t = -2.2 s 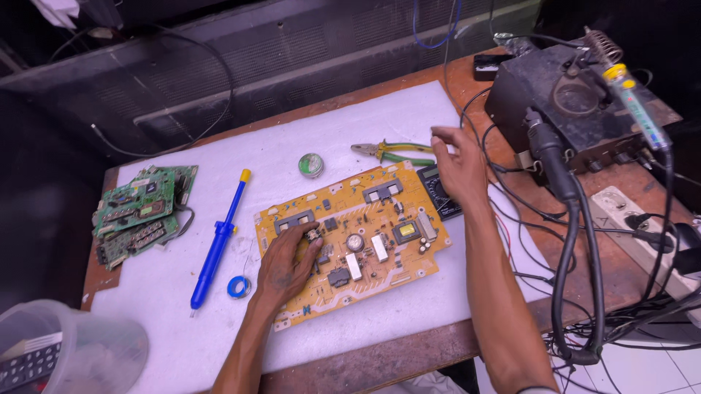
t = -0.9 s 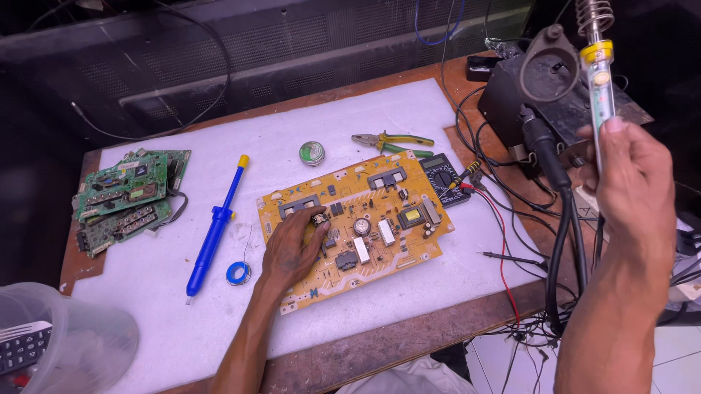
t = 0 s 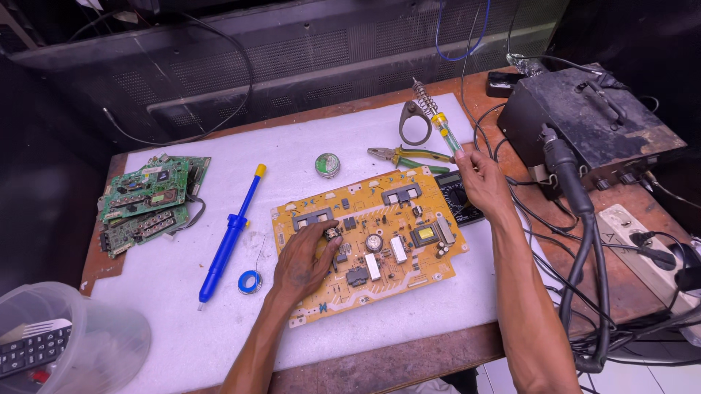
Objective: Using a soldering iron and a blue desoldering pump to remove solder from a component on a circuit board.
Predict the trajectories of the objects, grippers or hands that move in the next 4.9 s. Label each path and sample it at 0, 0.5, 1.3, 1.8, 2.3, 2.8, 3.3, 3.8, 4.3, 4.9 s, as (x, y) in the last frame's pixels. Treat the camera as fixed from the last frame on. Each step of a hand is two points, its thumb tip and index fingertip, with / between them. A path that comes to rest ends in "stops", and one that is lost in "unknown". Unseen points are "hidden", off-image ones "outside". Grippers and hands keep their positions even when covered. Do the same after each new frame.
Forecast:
green and yellow soldering iron with coil stand: (440, 121) (444, 116) (438, 103) (411, 121) stops
pliers with green and yellow handles: (403, 158) (403, 158) (403, 158) (398, 156) (392, 103) (366, 279) (365, 287) (367, 289) (367, 292) (349, 265)
small black coil component: (332, 233) (334, 231) (334, 230) (324, 229) (303, 232) (301, 239) (303, 241) (299, 242) (302, 250) (295, 249)
left hand: (338, 238)/(337, 222) (340, 236)/(338, 220) (339, 238)/(337, 220) (334, 236)/(323, 217) (312, 240)/(298, 220) (310, 249)/(296, 227) (293, 247)/(306, 234) (284, 238)/(299, 247) (284, 241)/(304, 245) (286, 225)/(305, 248)
right hand: (459, 151)/(457, 172) (452, 145)/(455, 156) (445, 130)/(455, 117) (401, 167)/(409, 164) (405, 120)/(406, 127) (377, 294)/(356, 292) (361, 326)/(364, 316) (361, 318)/(354, 302) (372, 324)/(362, 287) (367, 282)/(360, 272)

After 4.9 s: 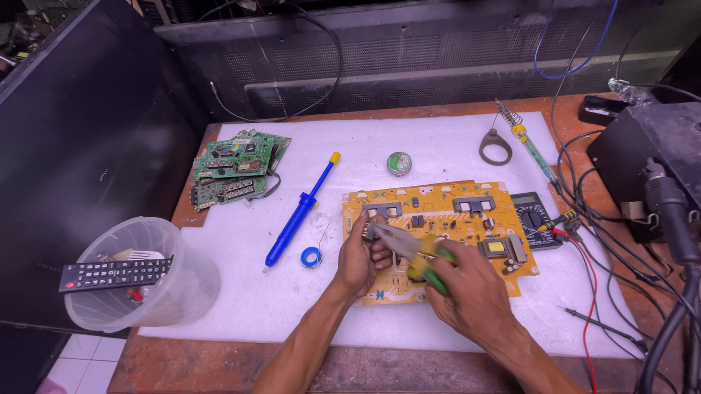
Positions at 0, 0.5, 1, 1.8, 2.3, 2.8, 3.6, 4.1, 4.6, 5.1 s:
pliers with green and yellow handles: (423, 257) (455, 258) (443, 260) (441, 241) (440, 242) (427, 228) (428, 233) (426, 243) (424, 252) (425, 250)
small black coil component: (370, 232) (366, 218) (360, 235) (378, 207) (380, 212) (381, 209) (377, 211) (382, 210) (379, 209) (376, 217)
left hand: (366, 208)/(380, 233) (365, 206)/(376, 230) (357, 209)/(367, 233) (370, 187)/(382, 207) (373, 192)/(388, 216) (373, 191)/(386, 217) (368, 189)/(381, 217) (377, 201)/(380, 206) (372, 199)/(373, 200) (382, 219)/(382, 209)
right hand: (436, 278)/(433, 266) (440, 276)/(446, 265) (437, 270)/(443, 260) (448, 267)/(447, 261) (447, 267)/(443, 251) (436, 254)/(443, 251) (433, 259)/(441, 254) (434, 272)/(437, 262) (428, 276)/(432, 269) (429, 275)/(429, 262)

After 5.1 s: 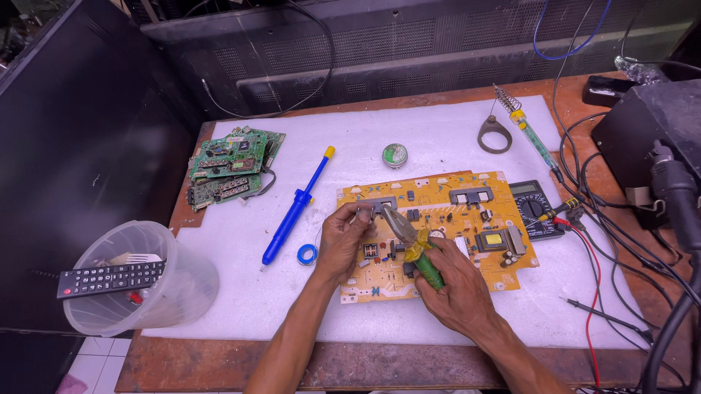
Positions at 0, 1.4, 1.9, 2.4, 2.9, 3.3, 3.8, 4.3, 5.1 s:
pliers with green and yellow handles: (416, 247) (414, 246) (418, 252) (449, 232) (415, 234) (424, 234) (413, 238) (420, 239) (420, 224)
left hand: (372, 216)/(373, 206) (364, 226)/(360, 210) (358, 220)/(360, 205) (356, 214)/(352, 206) (364, 211)/(363, 205) (362, 207)/(366, 190) (364, 212)/(368, 197) (356, 208)/(363, 196) (363, 206)/(366, 187)
right hand: (421, 272)/(420, 259) (418, 276)/(417, 261) (423, 280)/(420, 263) (444, 261)/(445, 248) (427, 262)/(419, 243) (432, 264)/(432, 251) (424, 264)/(421, 251) (424, 255)/(429, 249) (427, 252)/(430, 242)

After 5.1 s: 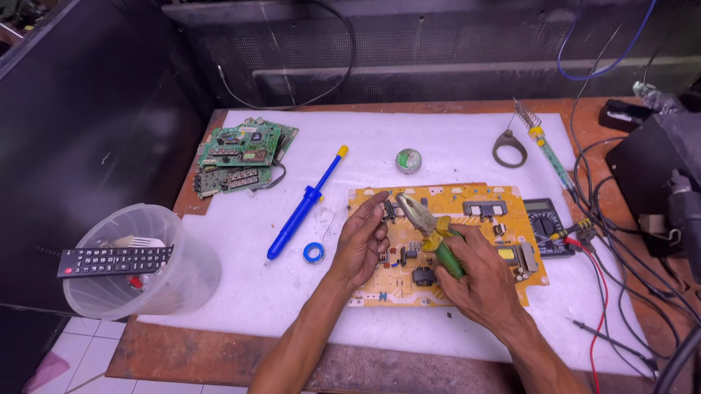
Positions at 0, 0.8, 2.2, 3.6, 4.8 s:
small black coil component: (387, 210) (389, 224) (380, 225) (382, 232) (369, 208)
left hand: (380, 212)/(383, 193) (399, 236)/(385, 213) (375, 225)/(385, 209) (384, 244)/(378, 225) (364, 209)/(368, 198)
right hand: (443, 265)/(447, 255) (437, 240)/(450, 234) (458, 349)/(438, 323) (441, 334)/(440, 319) (439, 270)/(456, 277)

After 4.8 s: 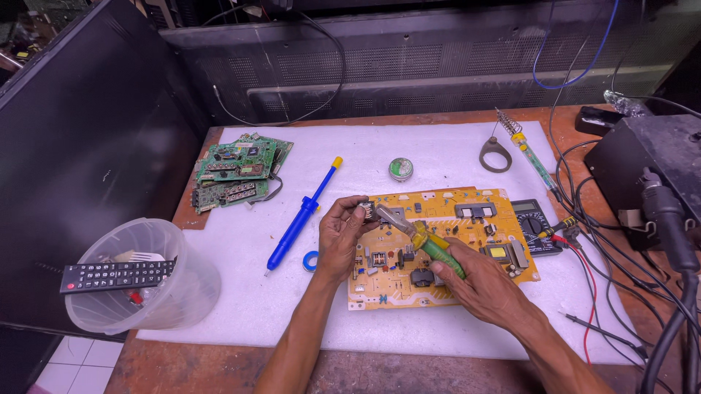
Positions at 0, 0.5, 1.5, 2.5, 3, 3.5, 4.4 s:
pliers with green and yellow handles: (423, 238) (422, 237) (425, 259) (422, 263) (425, 259) (428, 246) (419, 243)
small black coil component: (367, 210) (369, 209) (371, 220) (372, 226) (379, 227) (382, 217) (374, 211)
left hand: (362, 210)/(365, 200) (370, 216)/(369, 202) (369, 231)/(372, 210) (367, 229)/(366, 217) (375, 226)/(373, 219) (375, 213)/(376, 212) (366, 214)/(370, 196)
right hand: (437, 265)/(452, 273) (438, 267)/(449, 275) (437, 281)/(436, 285) (438, 286)/(426, 280) (434, 289)/(441, 292) (438, 271)/(453, 286) (428, 278)/(431, 264)

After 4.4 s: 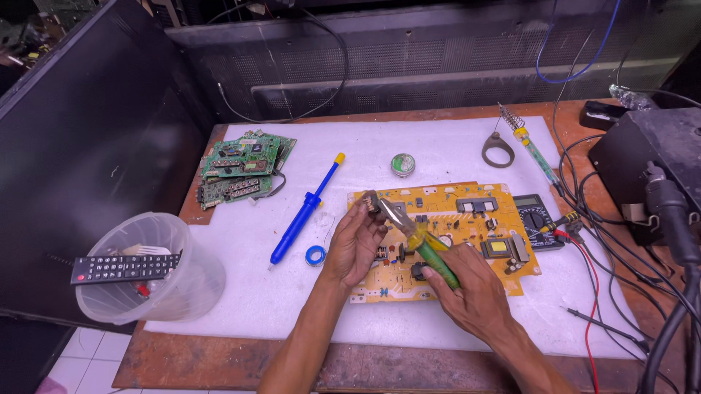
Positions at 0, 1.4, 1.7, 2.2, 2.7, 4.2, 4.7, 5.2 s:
pliers with green and yellow handles: (419, 238) (445, 220) (433, 218) (423, 218) (416, 216) (431, 214) (429, 232) (424, 239)
small black coil component: (376, 207) (360, 203) (387, 206) (386, 206) (387, 210) (384, 207) (375, 202) (378, 205)
left hand: (367, 209)/(371, 192) (361, 202)/(364, 192) (394, 220)/(390, 197) (389, 208)/(384, 196) (391, 218)/(370, 186) (392, 215)/(380, 198) (374, 205)/(371, 192) (386, 216)/(373, 197)
right hand: (428, 272)/(431, 259) (455, 247)/(452, 241) (446, 242)/(447, 240) (436, 245)/(435, 223) (427, 243)/(421, 221) (442, 240)/(443, 224) (448, 257)/(445, 268) (444, 264)/(426, 270)

